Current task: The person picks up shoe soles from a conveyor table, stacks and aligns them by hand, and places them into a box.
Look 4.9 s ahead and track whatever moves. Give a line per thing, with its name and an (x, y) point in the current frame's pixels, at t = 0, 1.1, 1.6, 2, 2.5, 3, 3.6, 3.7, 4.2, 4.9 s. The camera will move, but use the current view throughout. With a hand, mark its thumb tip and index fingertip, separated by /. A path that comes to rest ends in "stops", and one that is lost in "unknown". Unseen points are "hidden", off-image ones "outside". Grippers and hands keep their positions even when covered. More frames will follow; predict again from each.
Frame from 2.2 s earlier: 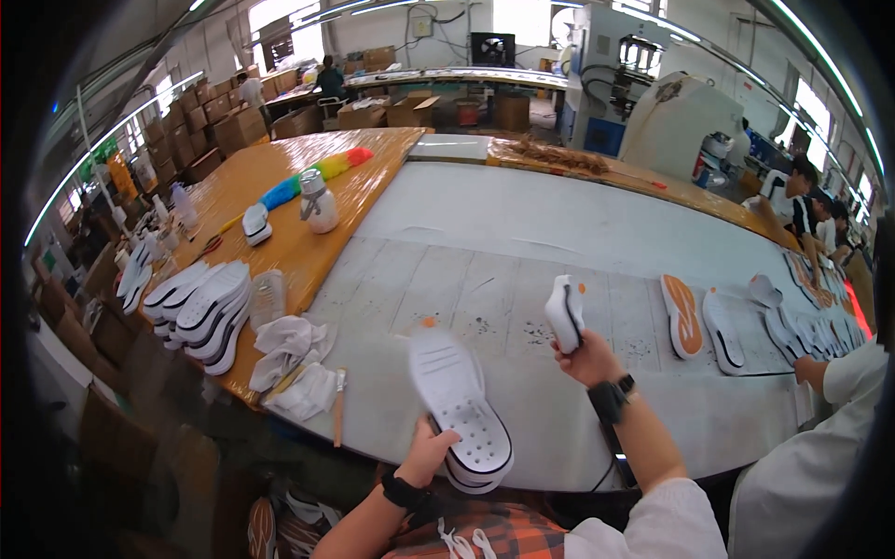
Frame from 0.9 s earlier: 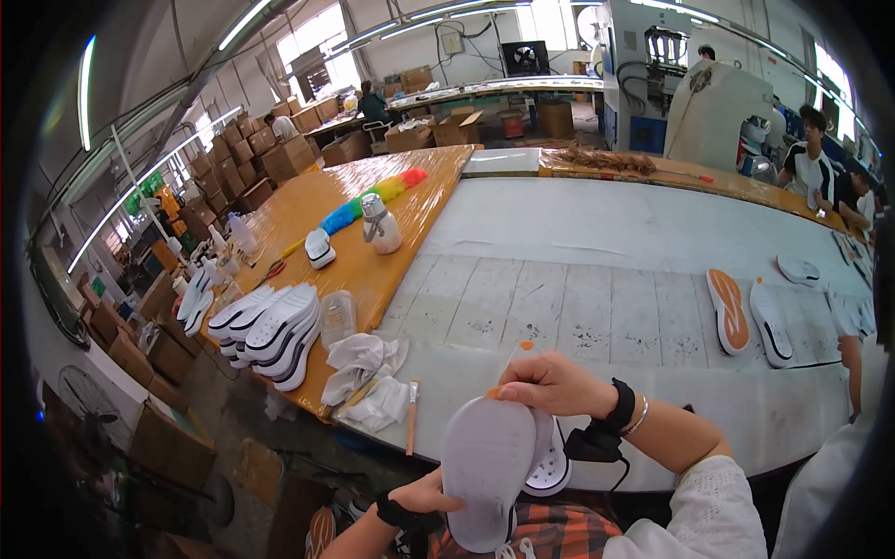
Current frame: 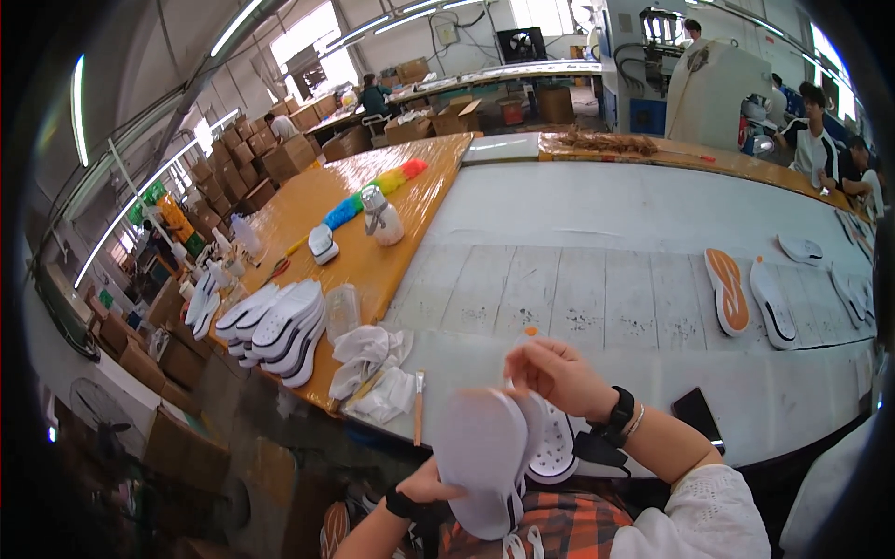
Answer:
white sole with orange tread: (529, 430) (437, 432) (435, 432) (466, 420) (380, 413) hidden hidden hidden hidden hidden
white sole with orange tread: (481, 461) (457, 405) (474, 401) (497, 408) (411, 440) hidden hidden hidden hidden hidden
white sole with orange tread: (551, 436) (551, 436) (551, 436) (551, 436) (551, 436) (531, 396) (553, 380) (575, 418) stops
white sole with orange tread: (726, 291) (726, 291) (726, 291) (726, 291) (726, 291) (689, 283) (672, 282) (644, 297) (560, 377) (555, 380)
white sole with orange tread: (771, 302) (771, 302) (771, 302) (771, 302) (771, 302) (771, 302) (771, 302) (771, 302) (738, 297) (618, 337)
left hand: (464, 491)/(475, 444) (446, 409)/(478, 396) (447, 422)/(484, 409) (472, 435)/(485, 417) (507, 451)/(497, 429) (532, 444)/(524, 417) (541, 423)/(535, 400) (530, 409)/(528, 398) (532, 409)/(541, 407) (514, 385)/(543, 391)
right hand: (520, 368)/(509, 379) (508, 484)/(494, 441) (533, 495)/(519, 426) (539, 448)/(528, 385) (483, 527)/(458, 472) (696, 304)/(697, 299) (692, 300)/(679, 310) (682, 319)/(660, 321) (750, 321)/(757, 320) (651, 366)/(636, 359)

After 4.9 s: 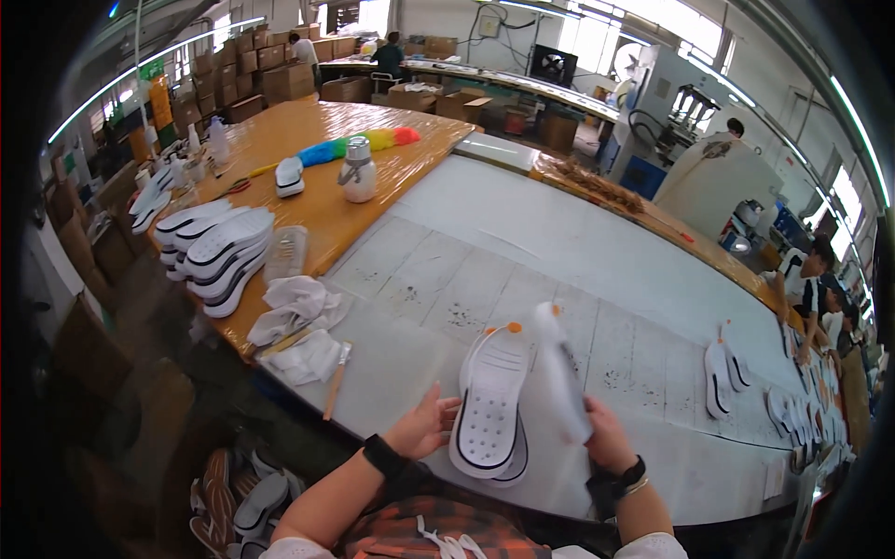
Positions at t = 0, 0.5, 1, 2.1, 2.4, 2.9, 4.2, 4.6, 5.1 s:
white sole with orange tread: (515, 454) (515, 454) (515, 454) (515, 454) (515, 454) (515, 454) (515, 454) (490, 412) (463, 396)
white sole with orange tread: (491, 398) (497, 361) (489, 412) (436, 379) (439, 387) (349, 431) (316, 492) hidden hidden
white sole with orange tread: (562, 375) (437, 405) (421, 446) (461, 369) (464, 380) (366, 408) (278, 442) hidden hidden
left hand: (443, 389)/(468, 403) (427, 446)/(429, 403) (403, 473)/(413, 423) (415, 410)/(414, 371) (440, 451)/(429, 389) (370, 396)/(406, 393) (424, 418)/(435, 416) (467, 430)/(467, 415) (453, 449)/(445, 395)
right hand: (582, 411)/(569, 399) (501, 456)/(498, 429) (511, 373)/(503, 388) (490, 419)/(477, 393) (504, 417)/(469, 402) (443, 480)/(437, 433) (417, 504)/(393, 456) (540, 432)/(538, 405) (485, 440)/(468, 428)

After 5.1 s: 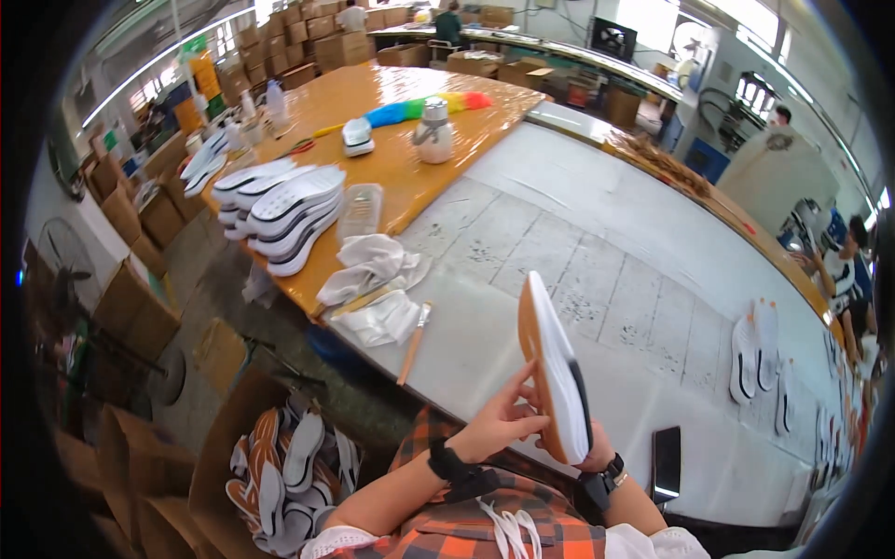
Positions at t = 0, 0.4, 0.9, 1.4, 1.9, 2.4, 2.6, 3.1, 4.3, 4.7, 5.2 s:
white sole with orange tread: (555, 368) (482, 371) (483, 361) (474, 418) (561, 344) (272, 465) hidden hidden hidden hidden hidden
black smartphone: (666, 463) (666, 463) (666, 463) (666, 463) (666, 463) hidden hidden hidden (627, 441) (648, 421) (662, 425)
left hand: (542, 422)/(536, 365) (491, 384)/(526, 385) (469, 411)/(474, 382) (456, 445)/(463, 405) (513, 387)/(515, 366) (535, 396)/(536, 381) (553, 398)/(553, 382) (549, 398)/(554, 388) (478, 356)/(484, 348) (482, 358)/(487, 352) (488, 365)/(492, 359)
right hand: (567, 414)/(549, 400) (570, 423)/(557, 389) (598, 379)/(593, 364) (580, 380)/(570, 392) (581, 404)/(588, 362) (577, 377)/(569, 356) (572, 427)/(581, 395) (573, 418)/(581, 399) (579, 425)/(597, 407) (631, 423)/(657, 416) (646, 426)/(673, 427)

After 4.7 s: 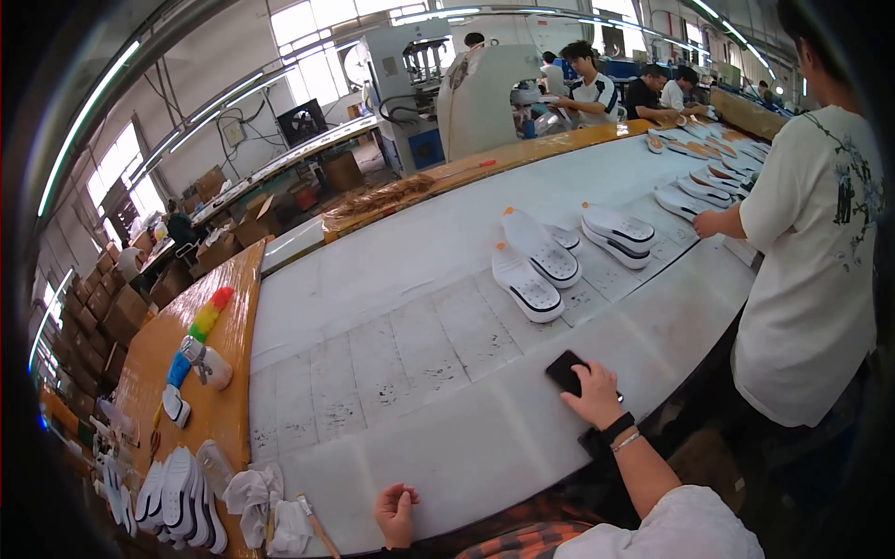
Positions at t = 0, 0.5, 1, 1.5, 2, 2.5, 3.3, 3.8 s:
black smartphone: (576, 377) (588, 365) (593, 363) (621, 352) stops
left hand: (404, 494)/(401, 486) (412, 494)/(410, 487) (419, 494)/(417, 485) (420, 496)/(417, 488) (431, 500)/(432, 506) (450, 500)/(445, 501) (454, 499)/(451, 492) (465, 496)/(460, 491)
right hand: (565, 397)/(577, 369) (579, 384)/(600, 356) (575, 382)/(598, 350) (483, 451)/(482, 432) (483, 458)/(494, 460) (488, 472)/(476, 464) (495, 470)/(490, 463) (563, 233)/(558, 232)

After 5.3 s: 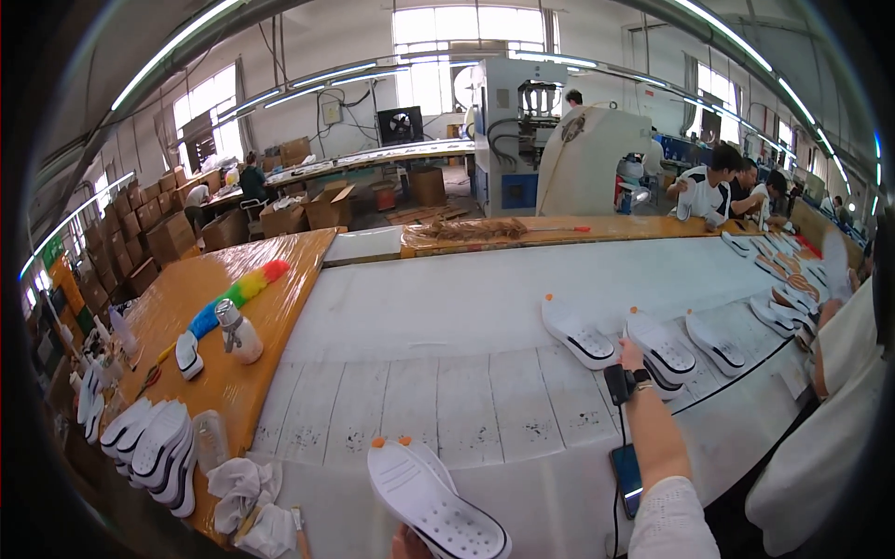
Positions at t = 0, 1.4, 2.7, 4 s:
white sole with orange tread: (436, 503) (436, 519) outside hidden
white sole with orange tread: (436, 468) (451, 525) outside hidden
white sole with orange tread: (579, 334) (480, 520) (425, 556) (410, 497)
left hand: (396, 545)/(406, 529) outside/(404, 548) outside outside/(358, 553)
right hand: (601, 348)/(601, 349) (518, 557)/(498, 547) outside (482, 527)/(449, 530)

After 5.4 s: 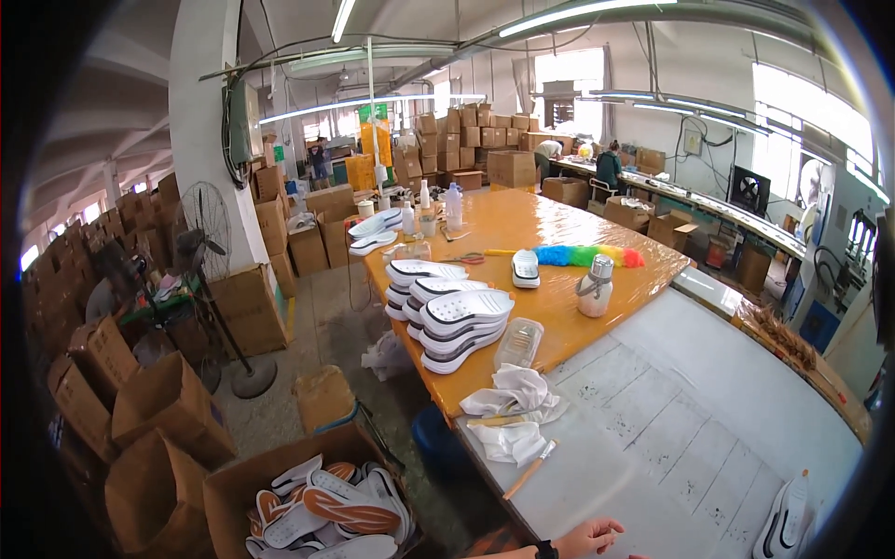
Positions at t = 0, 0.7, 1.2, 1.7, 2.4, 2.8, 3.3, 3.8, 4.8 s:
left hand: (613, 538)/(621, 534) (612, 539)/(615, 537) (602, 535)/(609, 531) (600, 536)/(606, 532) (596, 539)/(604, 536) (595, 544)/(602, 539) (600, 548)/(600, 545) (605, 545)/(608, 541) (600, 558)/(604, 552)
right hand: outside (665, 555)/(665, 549) (659, 553)/(657, 547) (656, 554)/(655, 548) (652, 555)/(651, 551) (652, 557)/(651, 554) outside/(652, 556) (656, 557)/(655, 551) outside/(647, 558)

